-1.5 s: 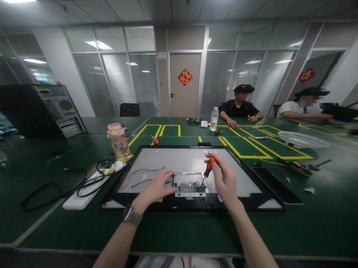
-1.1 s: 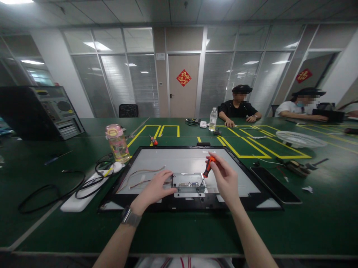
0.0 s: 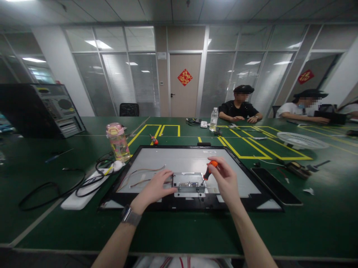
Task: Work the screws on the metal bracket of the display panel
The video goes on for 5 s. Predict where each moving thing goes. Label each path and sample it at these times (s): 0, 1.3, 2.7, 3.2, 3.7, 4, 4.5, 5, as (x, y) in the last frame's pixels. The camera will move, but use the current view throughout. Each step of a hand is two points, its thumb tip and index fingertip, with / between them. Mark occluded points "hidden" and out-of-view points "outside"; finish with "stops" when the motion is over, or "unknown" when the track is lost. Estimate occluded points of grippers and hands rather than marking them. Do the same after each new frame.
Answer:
orange and black screwdriver: (208, 174) (205, 172) (204, 172) (208, 167) (199, 173) (198, 173) (184, 172) (191, 173)
right hand: (210, 165)/(208, 160) (211, 165)/(207, 156) (206, 169)/(205, 155) (213, 161)/(222, 155) (202, 166)/(208, 161) (200, 166)/(206, 160) (184, 165)/(183, 160) (195, 162)/(192, 157)

